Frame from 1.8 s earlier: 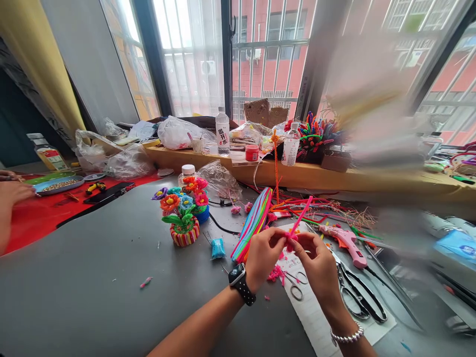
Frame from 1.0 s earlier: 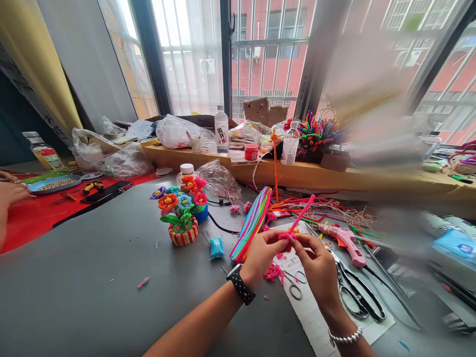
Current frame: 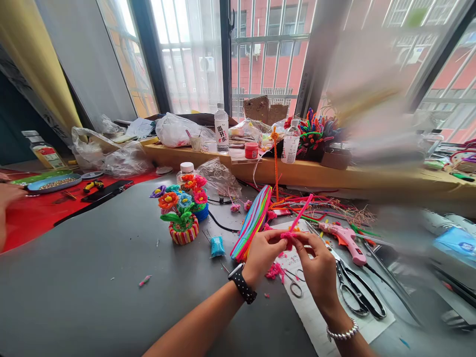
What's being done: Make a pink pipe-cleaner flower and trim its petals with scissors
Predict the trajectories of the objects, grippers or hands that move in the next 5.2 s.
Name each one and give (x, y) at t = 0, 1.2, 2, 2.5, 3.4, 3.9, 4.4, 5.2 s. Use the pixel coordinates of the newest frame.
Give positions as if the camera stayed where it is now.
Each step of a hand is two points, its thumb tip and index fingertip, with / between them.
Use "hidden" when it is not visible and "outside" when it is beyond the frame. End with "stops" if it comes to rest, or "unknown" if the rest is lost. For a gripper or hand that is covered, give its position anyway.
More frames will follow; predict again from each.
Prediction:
left hand: (292, 241)/(296, 235) (293, 239)/(296, 236) (287, 230)/(282, 226) (294, 237)/(291, 236) (290, 234)/(285, 232) (289, 234)/(285, 234) (290, 239)/(289, 240) (276, 228)/(279, 228)
right hand: (296, 239)/(292, 237) (296, 243)/(290, 237) (296, 239)/(296, 231) (296, 240)/(293, 237) (292, 241)/(291, 234) (291, 241)/(288, 242) (290, 241)/(292, 253) (301, 239)/(301, 241)

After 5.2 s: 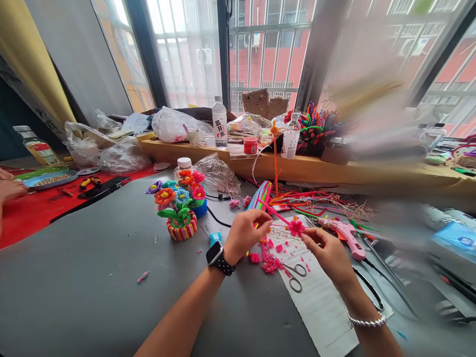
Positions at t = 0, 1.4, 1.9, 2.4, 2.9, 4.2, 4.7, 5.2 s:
pink pipe-cleaner flower with stem: (295, 227) (293, 231) (293, 234) (290, 234) (287, 231) (296, 232) (290, 243) (285, 247)
left hand: (275, 224)/(278, 224) (291, 234)/(293, 232) (288, 237)/(293, 228) (285, 237)/(294, 234) (282, 234)/(288, 233) (291, 237)/(297, 241) (280, 239)/(281, 243) (273, 247)/(274, 250)
right hand: (301, 234)/(300, 237) (302, 235)/(298, 232) (301, 234)/(298, 231) (299, 235)/(295, 234) (299, 234)/(293, 230) (295, 241)/(294, 219) (292, 246)/(280, 234) (283, 254)/(274, 240)

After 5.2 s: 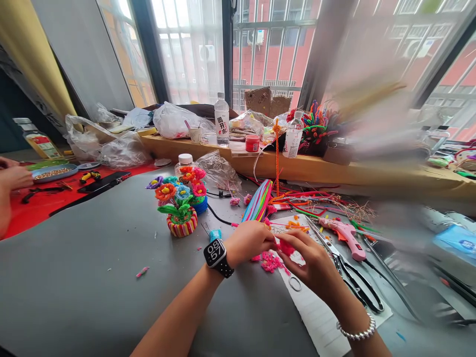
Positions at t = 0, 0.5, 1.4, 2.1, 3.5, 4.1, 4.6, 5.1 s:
pink pipe-cleaner flower with stem: (286, 246) (291, 250) (297, 234) (296, 236) (297, 234) (293, 245) (295, 240) (294, 241)
left hand: (273, 245)/(274, 248) (279, 244)/(277, 246) (289, 234)/(289, 236) (293, 237)/(290, 238) (292, 238)/(294, 237) (291, 244)/(290, 245) (291, 240)/(289, 247) (292, 240)/(288, 251)
right hand: (283, 252)/(275, 239) (286, 250)/(282, 249) (307, 234)/(304, 230) (301, 232)/(295, 229) (300, 237)/(297, 233) (293, 241)/(290, 240) (291, 247)/(288, 235) (293, 246)/(288, 238)

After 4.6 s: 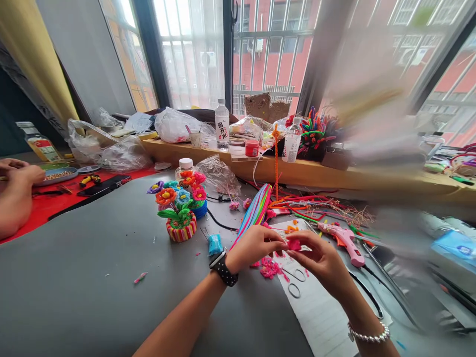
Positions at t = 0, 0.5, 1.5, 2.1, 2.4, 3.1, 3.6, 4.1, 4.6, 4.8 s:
left hand: (290, 246)/(288, 253) (291, 245)/(288, 257) (281, 239)/(280, 246) (285, 244)/(283, 247) (283, 244)/(285, 243) (287, 239)/(289, 236) (290, 247)/(292, 242) (289, 243)/(286, 245) (291, 245)/(290, 244) (289, 245)/(292, 246)
right hand: (291, 253)/(287, 240) (292, 252)/(287, 244) (287, 247)/(282, 238) (288, 248)/(282, 234) (288, 250)/(285, 234) (288, 256)/(291, 227) (292, 251)/(289, 232) (293, 250)/(287, 237) (297, 251)/(290, 237) (297, 251)/(291, 240)

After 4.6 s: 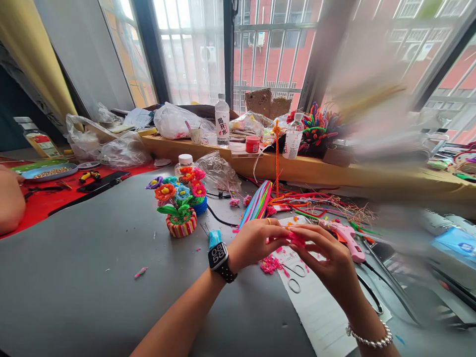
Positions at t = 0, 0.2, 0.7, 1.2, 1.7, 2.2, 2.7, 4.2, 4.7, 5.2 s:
pink pipe-cleaner flower with stem: (296, 239) (296, 240) (295, 241) (293, 242) (295, 241) (291, 245) (288, 245) (284, 241) (294, 238) (291, 237)
left hand: (291, 241)/(290, 241) (289, 241)/(292, 242) (286, 239)/(289, 242) (287, 242)/(289, 242) (289, 242)/(289, 241) (285, 244)/(284, 243) (281, 242)/(283, 243) (279, 237)/(279, 241) (283, 235)/(283, 240) (284, 233)/(284, 238)
right hand: (297, 247)/(290, 233) (298, 247)/(291, 236) (295, 249)/(288, 237) (294, 250)/(287, 240) (296, 248)/(289, 237) (291, 251)/(283, 241) (287, 250)/(280, 242) (288, 247)/(282, 242) (288, 246)/(291, 227) (293, 245)/(289, 234)

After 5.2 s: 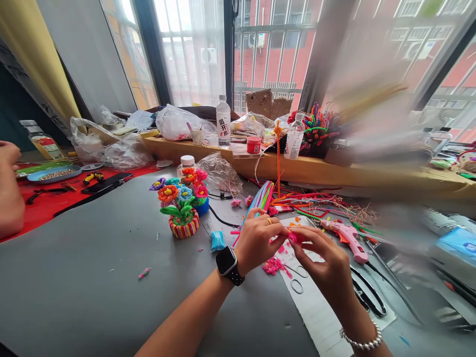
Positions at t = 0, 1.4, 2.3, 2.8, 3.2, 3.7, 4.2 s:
pink pipe-cleaner flower with stem: (293, 237) (299, 235) (304, 230) (304, 232) (307, 239) (304, 235) (296, 243)
left hand: (286, 233)/(286, 238) (290, 233)/(288, 239) (287, 230)/(290, 229) (298, 238)/(300, 235) (305, 246)/(307, 242) (298, 240)/(302, 241) (293, 246)/(291, 251)
right hand: (295, 246)/(291, 235) (296, 242)/(295, 229) (303, 235)/(304, 225) (301, 245)/(310, 222) (307, 247)/(305, 234) (303, 245)/(303, 222) (296, 248)/(289, 240)

